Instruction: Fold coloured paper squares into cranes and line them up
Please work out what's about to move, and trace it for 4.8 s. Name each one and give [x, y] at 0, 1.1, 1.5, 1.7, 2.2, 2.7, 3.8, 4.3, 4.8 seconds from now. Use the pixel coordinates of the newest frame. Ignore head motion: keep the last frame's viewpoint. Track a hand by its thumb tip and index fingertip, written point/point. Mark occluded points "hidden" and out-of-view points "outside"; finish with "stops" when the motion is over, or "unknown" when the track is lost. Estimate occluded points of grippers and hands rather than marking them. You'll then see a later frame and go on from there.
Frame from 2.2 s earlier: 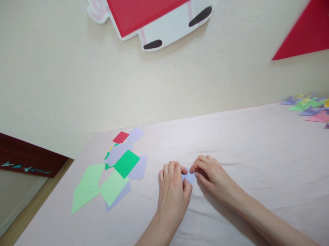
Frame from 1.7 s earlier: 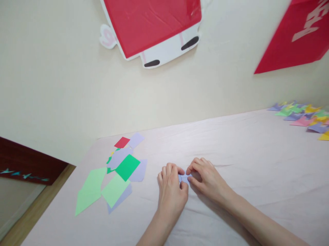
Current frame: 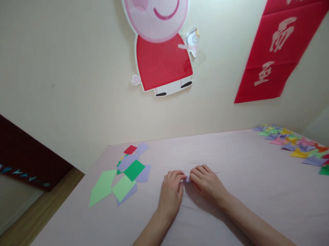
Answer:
left hand: [180, 185]/[188, 179] [185, 193]/[193, 189] [187, 195]/[194, 188] [187, 195]/[193, 186] [187, 195]/[192, 186] [185, 196]/[193, 186] [183, 197]/[192, 191] unknown
right hand: [193, 179]/[191, 184] [191, 179]/[193, 182] [192, 179]/[193, 181] [191, 179]/[193, 181] [192, 179]/[193, 181] [192, 179]/[193, 181] [197, 180]/[191, 177] [199, 171]/[194, 172] [187, 187]/[187, 181]

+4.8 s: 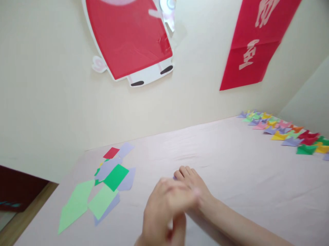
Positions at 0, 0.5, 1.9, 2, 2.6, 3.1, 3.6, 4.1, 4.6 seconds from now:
right hand: [176, 187]/[176, 181] [185, 179]/[179, 179] [181, 176]/[182, 179] [181, 176]/[182, 179] [183, 175]/[183, 178] [183, 174]/[183, 178] [187, 174]/[182, 177] [181, 176]/[179, 177] [187, 176]/[179, 177]

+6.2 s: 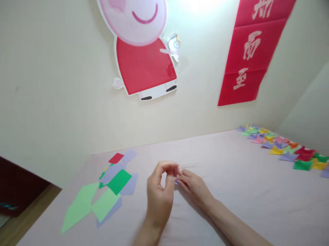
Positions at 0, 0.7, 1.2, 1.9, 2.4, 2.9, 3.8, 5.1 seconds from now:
small folded lavender origami paper: [177, 182] [180, 176] [179, 178] [184, 176] [180, 178] [180, 185] stops
left hand: [172, 171]/[176, 166] [177, 173]/[177, 176] [178, 177]/[179, 177] [180, 178]/[181, 181] [175, 177]/[175, 181] [173, 184]/[182, 178] [176, 182]/[181, 182] [181, 179]/[182, 179]
right hand: [178, 180]/[176, 186] [180, 177]/[182, 183] [181, 176]/[181, 180] [182, 176]/[182, 177] [183, 175]/[183, 176] [186, 185]/[177, 186] [188, 179]/[183, 181] [184, 176]/[184, 180]

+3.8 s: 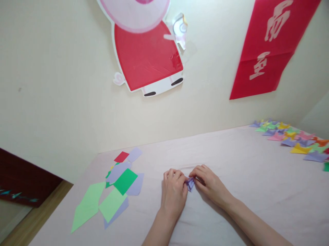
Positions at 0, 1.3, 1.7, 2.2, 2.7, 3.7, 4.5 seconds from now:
small folded lavender origami paper: [190, 184] [190, 185] [189, 182] [191, 181] [191, 181] [190, 181] [191, 167]
left hand: [184, 182]/[189, 183] [189, 179]/[190, 179] [188, 177]/[189, 178] [190, 178]/[190, 179] [189, 176]/[189, 179] [190, 176]/[190, 177] [193, 170]/[190, 166]
right hand: [196, 180]/[191, 182] [193, 176]/[193, 180] [192, 177]/[193, 180] [192, 173]/[193, 180] [193, 175]/[193, 179] [190, 175]/[191, 177] [195, 166]/[196, 170]

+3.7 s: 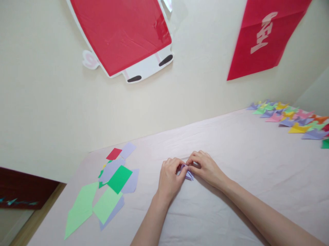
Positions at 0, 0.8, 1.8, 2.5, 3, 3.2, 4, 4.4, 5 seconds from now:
small folded lavender origami paper: [187, 172] [187, 159] [187, 163] [187, 163] [188, 164] stops
left hand: [187, 167]/[186, 169] [189, 161]/[186, 157] [191, 162]/[189, 162] [190, 162]/[190, 162] unknown
right hand: [186, 166]/[187, 168] [191, 157]/[193, 160] [189, 160]/[191, 164] [189, 161]/[191, 165] [190, 163]/[187, 160] [192, 162]/[187, 163] [191, 159]/[192, 162] [191, 156]/[195, 163] [188, 159]/[194, 165]

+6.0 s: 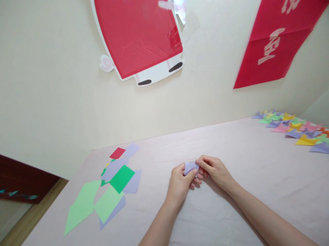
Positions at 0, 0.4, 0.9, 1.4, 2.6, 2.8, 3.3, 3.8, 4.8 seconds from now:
small folded lavender origami paper: [191, 168] [190, 167] [184, 172] [184, 172] [188, 176] [188, 175] [186, 176] stops
left hand: [200, 168]/[198, 171] [194, 168]/[191, 166] [179, 186]/[188, 172] [179, 181]/[190, 175] [185, 172]/[188, 175] [185, 171]/[187, 175] [183, 171]/[186, 174] [183, 169]/[185, 173] [184, 168]/[186, 171]
right hand: [195, 160]/[200, 170] [197, 157]/[199, 163] [189, 175]/[186, 177] [188, 174]/[187, 178] [191, 167]/[188, 171] [190, 169]/[188, 172] [188, 172]/[188, 172] [188, 169]/[187, 173] [186, 169]/[187, 172]

